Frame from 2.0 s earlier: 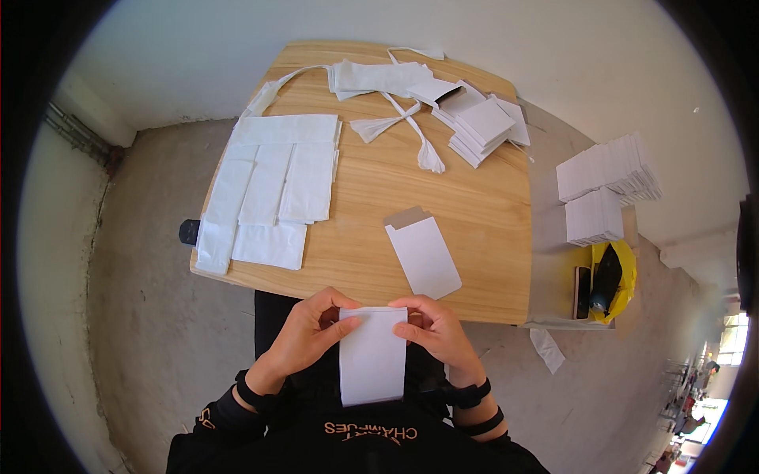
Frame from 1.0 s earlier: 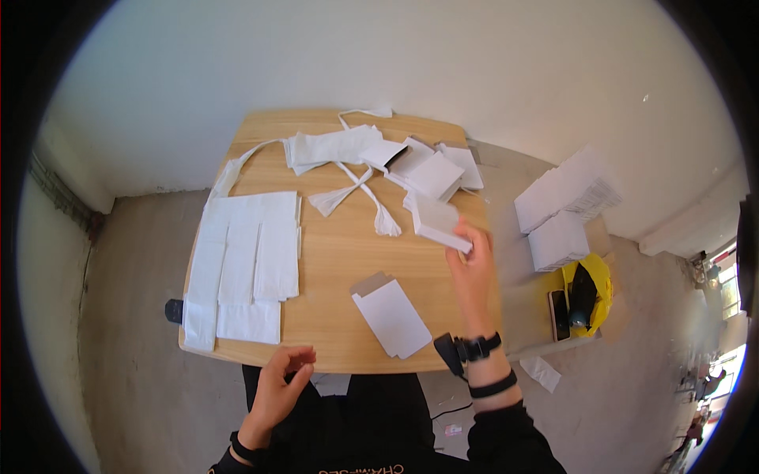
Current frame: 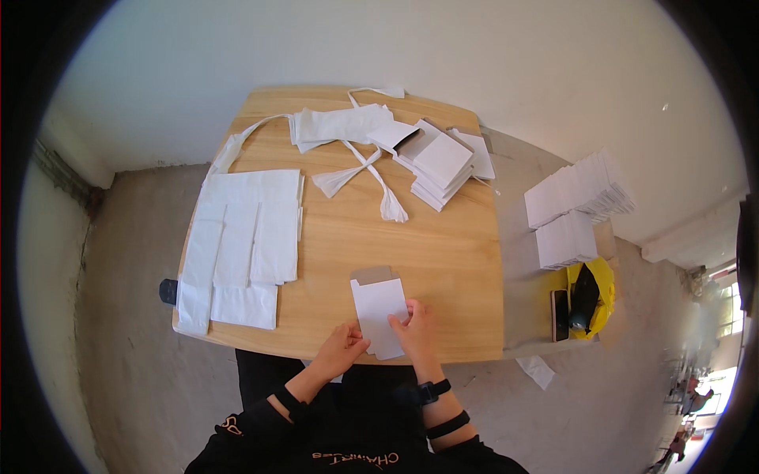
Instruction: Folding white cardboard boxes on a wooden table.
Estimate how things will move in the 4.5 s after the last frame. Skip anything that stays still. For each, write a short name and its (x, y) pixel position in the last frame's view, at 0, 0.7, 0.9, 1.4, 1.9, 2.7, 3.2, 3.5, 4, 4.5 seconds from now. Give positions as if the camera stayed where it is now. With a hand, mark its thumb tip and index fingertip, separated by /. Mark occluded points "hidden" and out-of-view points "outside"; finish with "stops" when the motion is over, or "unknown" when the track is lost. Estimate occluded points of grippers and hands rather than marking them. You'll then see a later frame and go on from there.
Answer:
white cardboard box: (381, 314) (359, 336) (353, 352) (346, 382) (330, 364) (318, 346) (311, 353) (322, 376) (322, 399) (318, 413)
left hand: (368, 341)/(363, 326) (347, 333)/(333, 303) (339, 343)/(326, 319) (330, 371)/(320, 359) (334, 351)/(283, 304) (291, 323)/(307, 313) (280, 341)/(262, 305) (290, 369)/(275, 324) (295, 382)/(291, 353) (293, 382)/(282, 360)
right hand: (392, 316)/(406, 306) (371, 330)/(373, 323) (363, 345)/(364, 337) (357, 396)/(326, 349) (338, 381)/(318, 342) (341, 333)/(352, 312) (338, 360)/(355, 302) (355, 377)/(359, 316) (356, 391)/(351, 356) (349, 395)/(345, 357)

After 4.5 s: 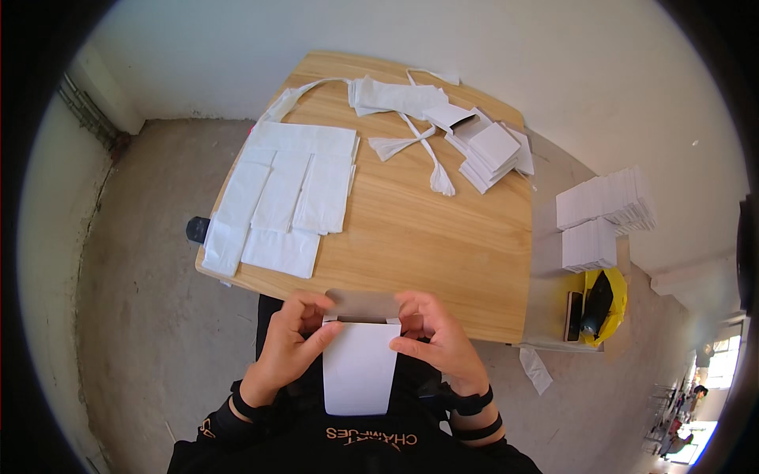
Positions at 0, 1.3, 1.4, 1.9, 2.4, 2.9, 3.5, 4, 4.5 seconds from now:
white cardboard box: (361, 359) (356, 368) (356, 367) (376, 289) (346, 297) stops
left hand: (336, 325)/(328, 300) (338, 337)/(338, 329) (339, 333)/(337, 322) (371, 330)/(346, 261) (378, 318)/(357, 253) (377, 320)/(364, 257) (379, 323)/(370, 263) (380, 326)/(367, 262) (377, 324)/(357, 255)
right hand: (394, 343)/(395, 305) (385, 344)/(380, 330) (383, 344)/(378, 326) (405, 278)/(405, 263) (385, 283)/(385, 264) (388, 288)/(389, 266) (397, 286)/(391, 273) (392, 289)/(386, 279) (389, 293)/(391, 267)

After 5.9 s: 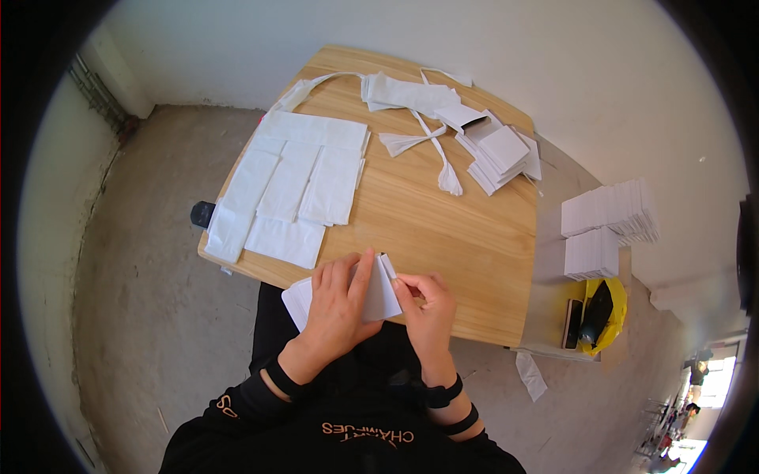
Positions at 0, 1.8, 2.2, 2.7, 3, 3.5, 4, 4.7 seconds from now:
white cardboard box: (347, 295) (370, 348) (372, 336) (380, 287) (393, 277) (508, 157) (506, 144) (506, 144)
white cardboard box: (531, 156) (531, 156) (531, 156) (531, 156) (531, 156) (531, 156) (531, 156) (516, 153)
left hand: (374, 316)/(371, 251) (356, 307)/(363, 298) (354, 304)/(360, 286) (356, 306)/(368, 299) (373, 306)/(395, 294) (395, 314)/(397, 251) (394, 319)/(393, 258) (391, 322)/(399, 256)
right hand: (395, 284)/(400, 276) (390, 314)/(385, 299) (392, 304)/(388, 291) (403, 303)/(403, 276) (416, 290)/(408, 281) (518, 175)/(523, 172) (527, 176)/(533, 174) (511, 166)/(531, 161)

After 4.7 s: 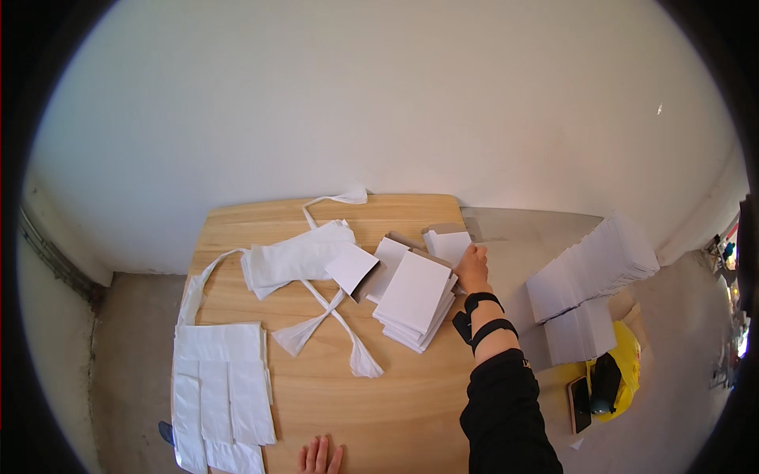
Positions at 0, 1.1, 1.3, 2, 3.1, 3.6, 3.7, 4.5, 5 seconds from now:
white cardboard box: (449, 248) (486, 372) (443, 417) (395, 457) outside outside outside outside outside
left hand: outside/(341, 446) outside/(342, 446) outside/(344, 441) outside/(367, 462) outside outside outside outside outside
right hand: (449, 268)/(471, 248) (469, 395)/(512, 367) (436, 445)/(473, 407) outside/(435, 450) outside outside outside (423, 458)/(402, 447) outside/(381, 458)

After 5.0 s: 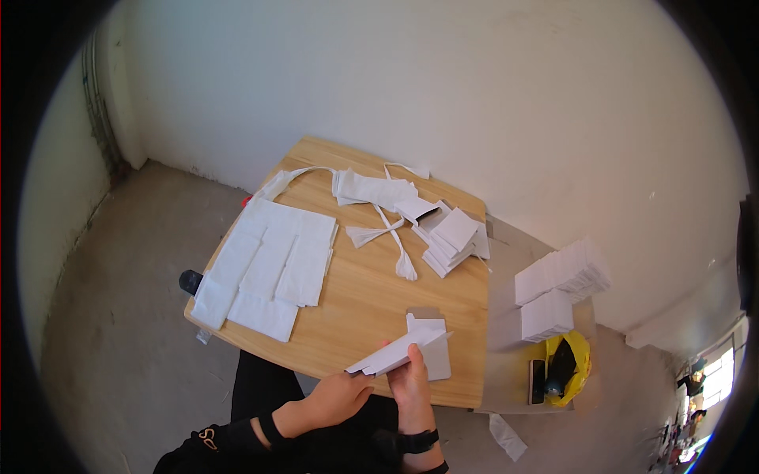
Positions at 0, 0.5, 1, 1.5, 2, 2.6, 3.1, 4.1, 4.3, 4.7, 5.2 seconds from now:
white cardboard box: (395, 353) (388, 348) (370, 341) (361, 351) (377, 344) (391, 357) (389, 348) (371, 348) (368, 347) (390, 348) (392, 350)
left hand: (371, 388)/(366, 385) (373, 375)/(370, 343) (350, 350)/(359, 348) (346, 334)/(353, 338) (360, 360)/(352, 325) (368, 393)/(374, 358) (371, 381)/(368, 348) (365, 393)/(367, 364) (364, 381)/(360, 359) (371, 378)/(381, 363) (373, 380)/(381, 372)
right hand: (415, 343)/(404, 335) (370, 355)/(389, 332) (386, 345)/(382, 352) (385, 346)/(380, 362) (413, 340)/(383, 330) (428, 344)/(383, 331) (414, 341)/(383, 332) (396, 345)/(362, 338) (391, 347)/(358, 339) (415, 344)/(383, 335) (421, 349)/(388, 336)

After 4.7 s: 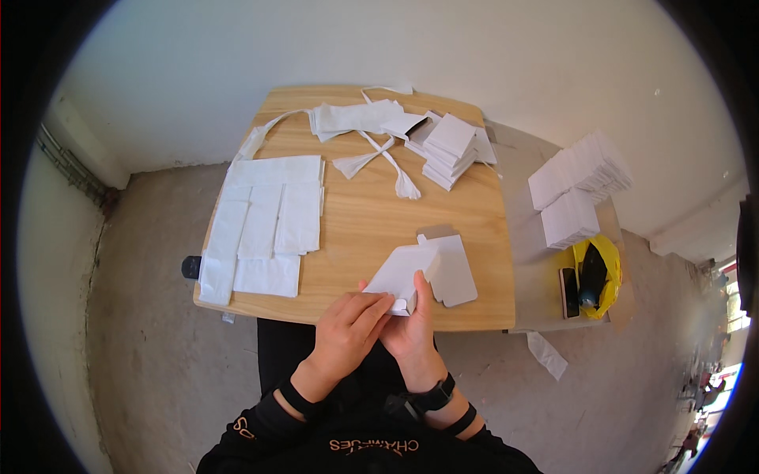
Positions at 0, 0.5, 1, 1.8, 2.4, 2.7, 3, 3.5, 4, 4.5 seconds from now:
white cardboard box: (400, 280) (402, 281) (417, 272) (395, 274) (390, 275) (384, 277) (390, 262) (468, 151) (457, 138) (455, 135)
left hand: (386, 318)/(391, 299) (387, 320)/(392, 310) (387, 330)/(402, 315) (384, 321)/(393, 310) (377, 318)/(373, 302) (377, 322)/(369, 301) (380, 319)/(375, 286) (370, 320)/(364, 304) (364, 317)/(357, 305) (364, 320)/(358, 306)
right hand: (427, 270)/(391, 266) (435, 274)/(396, 266) (455, 277)/(410, 255) (432, 270)/(389, 259) (418, 270)/(378, 263) (414, 272)/(372, 268) (408, 278)/(376, 270) (446, 166)/(484, 170) (451, 135)/(488, 152) (428, 275)/(467, 251)

